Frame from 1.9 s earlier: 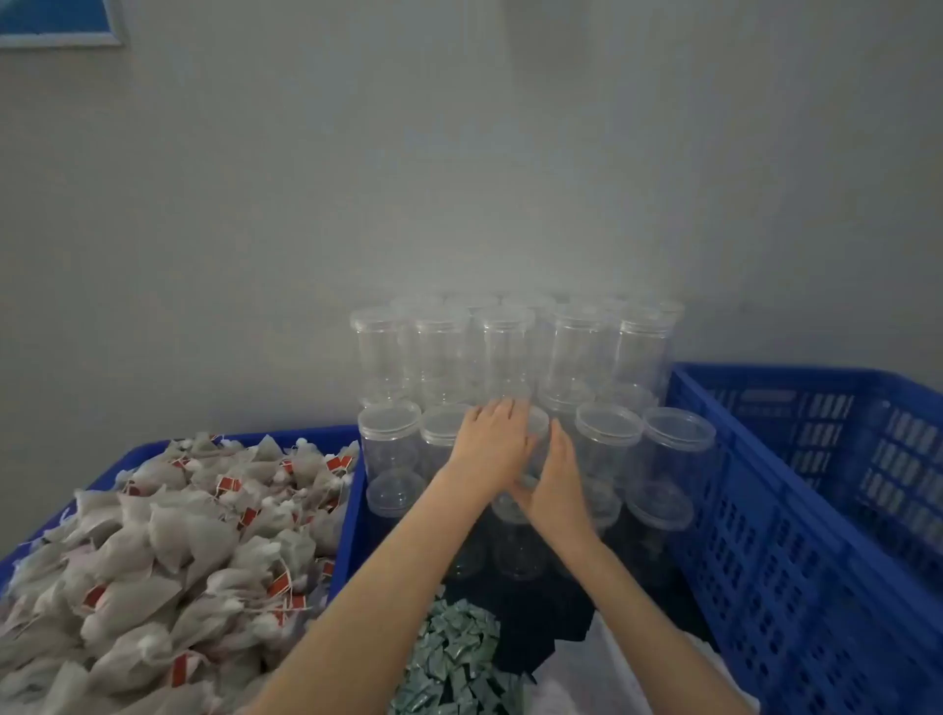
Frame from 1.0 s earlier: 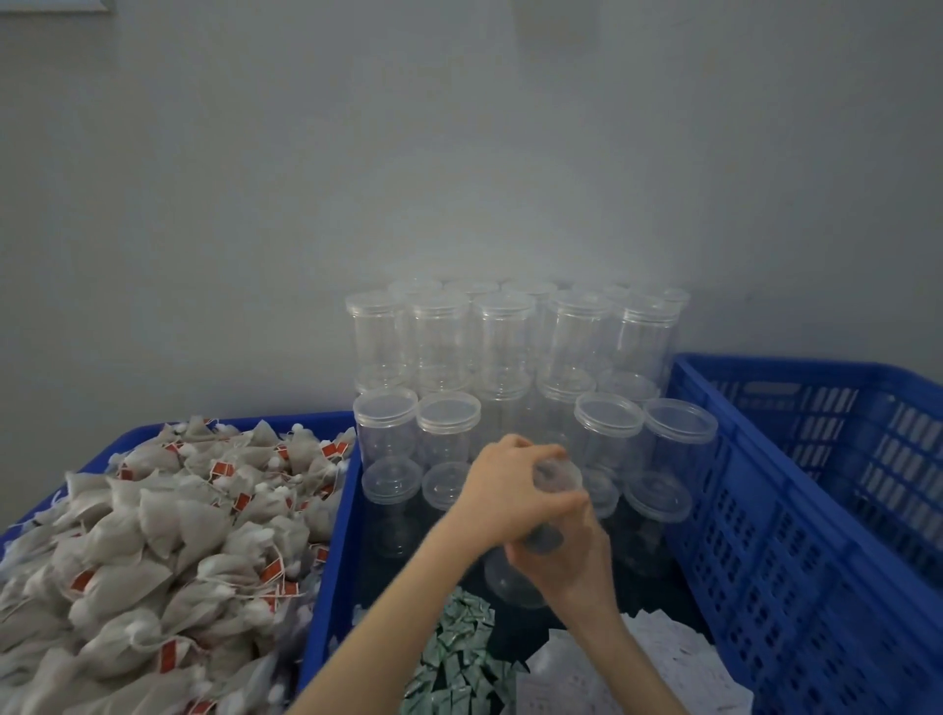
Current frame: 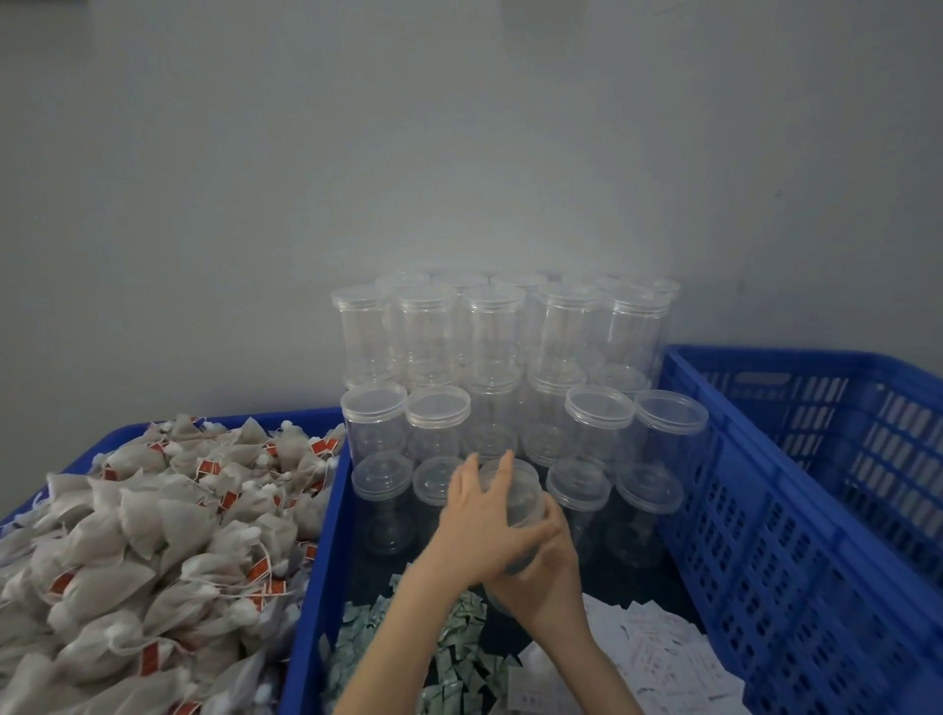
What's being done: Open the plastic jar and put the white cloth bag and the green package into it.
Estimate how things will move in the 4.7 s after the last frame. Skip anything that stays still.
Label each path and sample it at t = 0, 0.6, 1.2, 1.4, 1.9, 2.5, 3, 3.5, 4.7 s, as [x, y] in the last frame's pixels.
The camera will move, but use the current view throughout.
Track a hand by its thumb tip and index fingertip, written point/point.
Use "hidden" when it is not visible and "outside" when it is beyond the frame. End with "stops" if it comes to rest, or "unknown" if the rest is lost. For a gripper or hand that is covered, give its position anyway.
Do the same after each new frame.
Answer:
clear plastic jar: [514, 545] [517, 535] [514, 534] [522, 545] [523, 548] [586, 523] [558, 536] [387, 504] [368, 569]
clear plastic lid: [516, 492] [516, 490] [513, 491] [529, 504] [533, 501] [489, 529] [493, 556] [497, 593] [497, 593]
left hand: [557, 522]/[514, 451] [556, 495]/[489, 455] [530, 470]/[466, 468] [545, 552]/[545, 456] [573, 534]/[536, 445] [515, 534]/[473, 526] [544, 601]/[515, 556] [299, 545]/[299, 509] [292, 513]/[295, 495]
right hand: [469, 555]/[514, 497] [487, 545]/[535, 487] [483, 546]/[538, 486] [483, 548]/[547, 494] [486, 550]/[538, 500] [538, 538]/[613, 488] [517, 561]/[574, 493] [339, 539]/[397, 446] [329, 616]/[378, 523]

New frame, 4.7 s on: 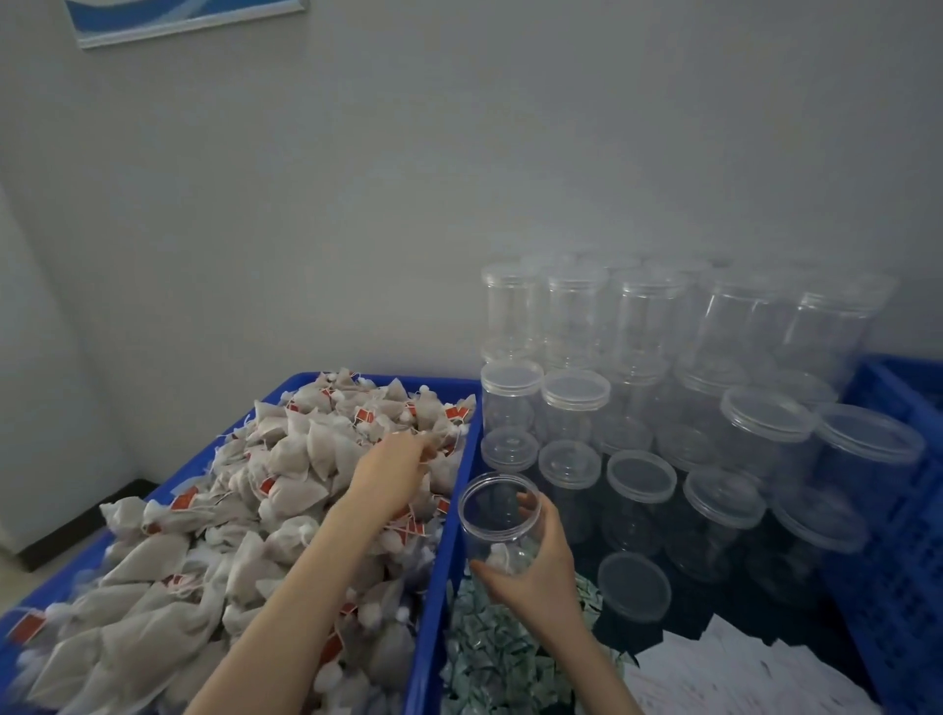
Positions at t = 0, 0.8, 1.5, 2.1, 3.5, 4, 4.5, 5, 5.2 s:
clear plastic jar: [500, 531] [494, 531] [504, 517] [513, 522] [589, 530] [578, 532] [591, 532] [654, 569] [656, 573]
white cloth bag: [439, 466] [508, 467] [514, 540] [512, 540] hidden hidden hidden hidden hidden
white cloth bag: hidden hidden hidden hidden [532, 543] [543, 466] [591, 524] [656, 570] [657, 580]
left hand: [433, 467]/[436, 451] [501, 451]/[504, 448] [434, 437]/[429, 441] [393, 456]/[395, 440] [541, 514]/[539, 512] [534, 465]/[538, 457] [596, 498]/[594, 515] [556, 593]/[561, 584] [542, 589]/[551, 577]
right hand: [463, 564]/[511, 491] [457, 556]/[504, 484] [469, 549]/[520, 475] [477, 558]/[530, 483] [554, 547]/[606, 494] [541, 553]/[591, 495] [551, 556]/[598, 494] [615, 591]/[671, 530] [617, 608]/[672, 538]

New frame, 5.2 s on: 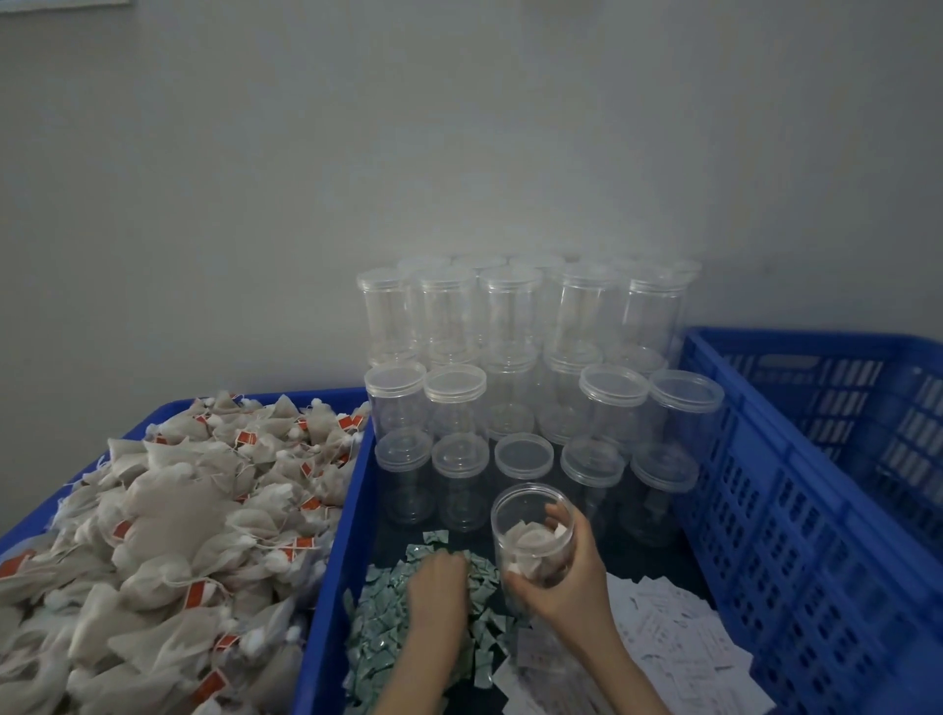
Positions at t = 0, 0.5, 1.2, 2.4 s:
clear plastic jar: [533, 540] [538, 546] [582, 534] [578, 522]
white cloth bag: [535, 545] [541, 552] [580, 540] hidden
left hand: [441, 578]/[451, 565] [461, 503]/[456, 487] [554, 659]/[552, 648] [581, 500]/[584, 499]
right hand: [502, 578]/[545, 505] [503, 582]/[552, 507] [545, 574]/[593, 500] [541, 547]/[585, 483]

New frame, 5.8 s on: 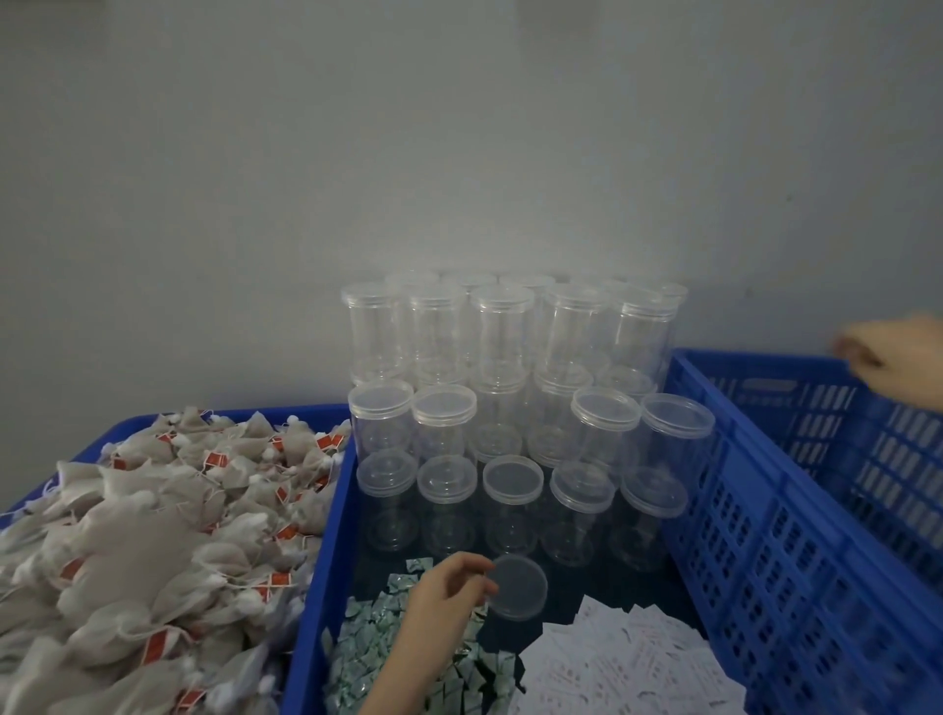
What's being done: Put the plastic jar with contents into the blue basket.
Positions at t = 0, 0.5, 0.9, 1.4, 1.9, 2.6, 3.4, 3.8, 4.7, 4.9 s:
clear plastic jar: [445, 438] [445, 438] [445, 434] [503, 487] [514, 537] [520, 557] [518, 574] [525, 565] [566, 553] [599, 542]
clear plastic lid: [443, 402] [443, 402] [444, 402] [496, 441] [515, 496] [523, 505] [521, 521] [527, 516] [496, 466] [508, 548]
left hand: [476, 585]/[493, 574] [440, 523]/[459, 516] [431, 473]/[448, 464] [526, 476]/[475, 380] [556, 501]/[482, 452] [566, 530]/[518, 438] [566, 550]/[524, 457] [563, 528]/[507, 475] [522, 466]/[453, 427] [534, 561]/[488, 521]
right hand: [841, 376]/[822, 381] [422, 458]/[479, 403] [421, 449]/[477, 405] [472, 509]/[509, 433] [488, 540]/[507, 504] [476, 569]/[529, 495] [471, 588]/[527, 505] [480, 583]/[535, 504] [522, 577]/[589, 512] [553, 562]/[625, 502]

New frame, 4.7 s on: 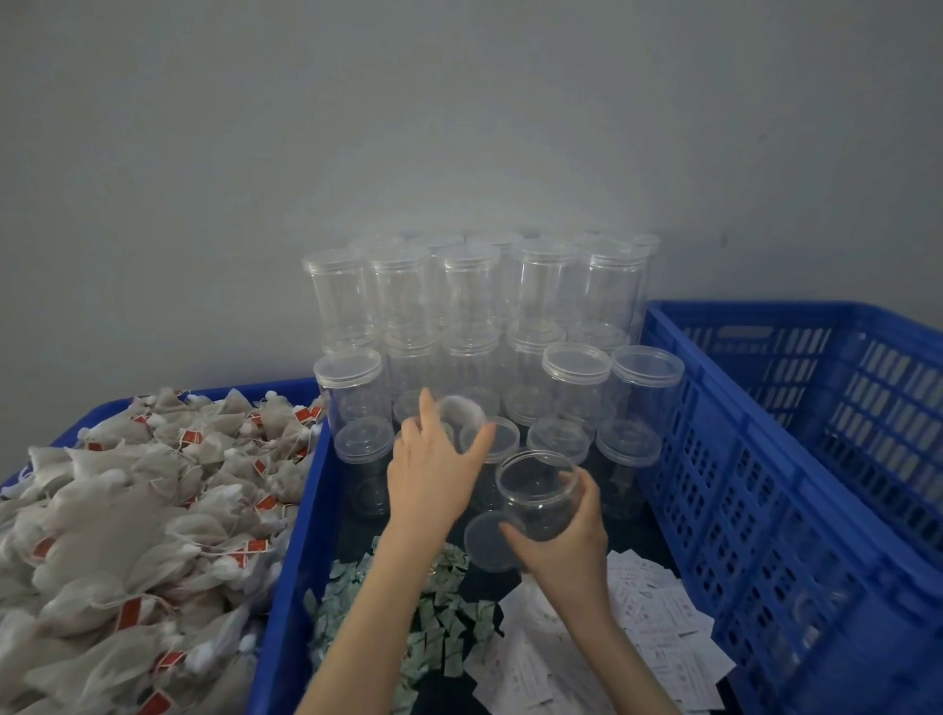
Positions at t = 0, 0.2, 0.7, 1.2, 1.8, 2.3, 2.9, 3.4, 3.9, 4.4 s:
clear plastic jar: [538, 504] [569, 492] [551, 494] [459, 502] [375, 514] [380, 512] [357, 521] [332, 545] stops
clear plastic lid: [458, 423] [482, 503] [505, 533] [497, 536] [485, 539] stops
white cloth bag: hidden hidden hidden hidden hidden [378, 490] [366, 548] [340, 569] [340, 563] [341, 561]
left hand: [488, 423]/[421, 389] [511, 515]/[467, 481] [532, 559]/[493, 498] [303, 440]/[297, 431] [279, 467]/[274, 461] [383, 464]/[393, 462] [251, 560]/[264, 552] [251, 556]/[253, 529] [226, 545]/[235, 537] [214, 445]/[220, 446]
right hand: [495, 529]/[560, 464] [525, 514]/[594, 453] [508, 517]/[564, 455] [414, 538]/[474, 454] [334, 557]/[388, 466] [334, 553]/[392, 461] [317, 575]/[369, 481] [289, 602]/[343, 500] [290, 595]/[342, 496] [287, 589]/[344, 491]

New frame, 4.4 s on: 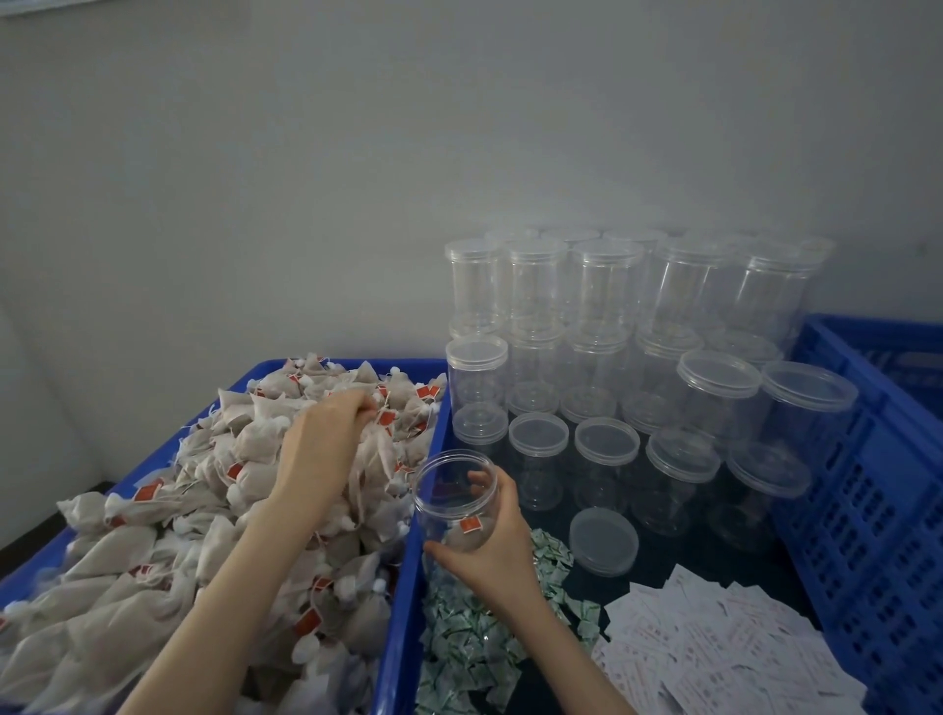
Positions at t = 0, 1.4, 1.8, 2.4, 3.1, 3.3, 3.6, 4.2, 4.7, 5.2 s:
clear plastic jar: [457, 509] [458, 499] [472, 496] [472, 502] [464, 501] [456, 502] [465, 504] [468, 499] [471, 499] [532, 510]
white cloth bag: [365, 460] [461, 423] [474, 452] [472, 524] [462, 522] [455, 523] hidden hidden hidden hidden
white cloth bag: hidden hidden hidden hidden [378, 429] [412, 411] [463, 481] [467, 495] [470, 492] hidden
white cloth bag: hidden hidden hidden hidden hidden hidden hidden hidden [451, 421] [537, 511]
left hand: [368, 407]/[372, 408] [438, 368]/[453, 369] [449, 412]/[464, 419] [424, 440]/[431, 435] [370, 405]/[385, 407] [390, 375]/[413, 378] [475, 460]/[473, 454] [341, 515]/[356, 504] [449, 407]/[456, 404] [530, 492]/[542, 496]
right hand: [420, 545]/[471, 467] [419, 531]/[474, 449] [434, 529]/[487, 451] [432, 534]/[484, 460] [427, 534]/[478, 457] [422, 535]/[468, 459] [430, 523]/[472, 456] [432, 535]/[482, 458] [434, 532]/[483, 457] [486, 536]/[539, 463]

